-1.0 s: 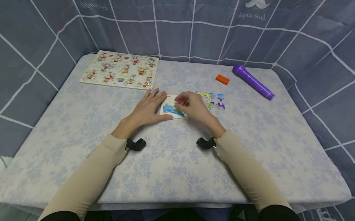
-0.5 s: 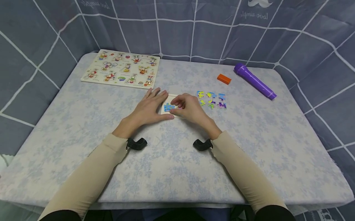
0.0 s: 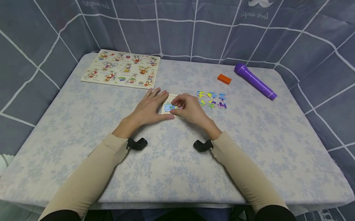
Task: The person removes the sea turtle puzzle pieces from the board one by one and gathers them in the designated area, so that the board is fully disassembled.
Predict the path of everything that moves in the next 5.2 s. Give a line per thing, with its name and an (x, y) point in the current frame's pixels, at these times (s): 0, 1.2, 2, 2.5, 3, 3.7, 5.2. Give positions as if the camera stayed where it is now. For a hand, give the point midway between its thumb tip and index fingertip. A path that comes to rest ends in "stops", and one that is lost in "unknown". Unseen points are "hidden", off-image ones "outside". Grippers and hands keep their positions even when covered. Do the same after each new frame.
blue jigsaw corner piece: (169, 107) (169, 108) (196, 109) (200, 112) (200, 112) (199, 111) hidden
right hand: (169, 108) (170, 106) (197, 107) (202, 109) (200, 112) (196, 110) (171, 110)

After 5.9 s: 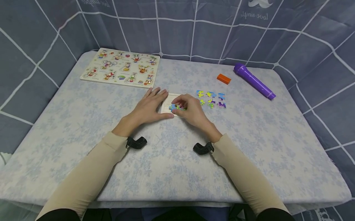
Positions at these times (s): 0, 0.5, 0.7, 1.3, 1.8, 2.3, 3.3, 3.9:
blue and green jigsaw piece: (175, 107) (183, 104) (194, 105) (212, 113) (212, 113) (212, 113) hidden hidden
right hand: (171, 107) (180, 100) (192, 100) (210, 108) (210, 114) (210, 114) (183, 108) (182, 110)

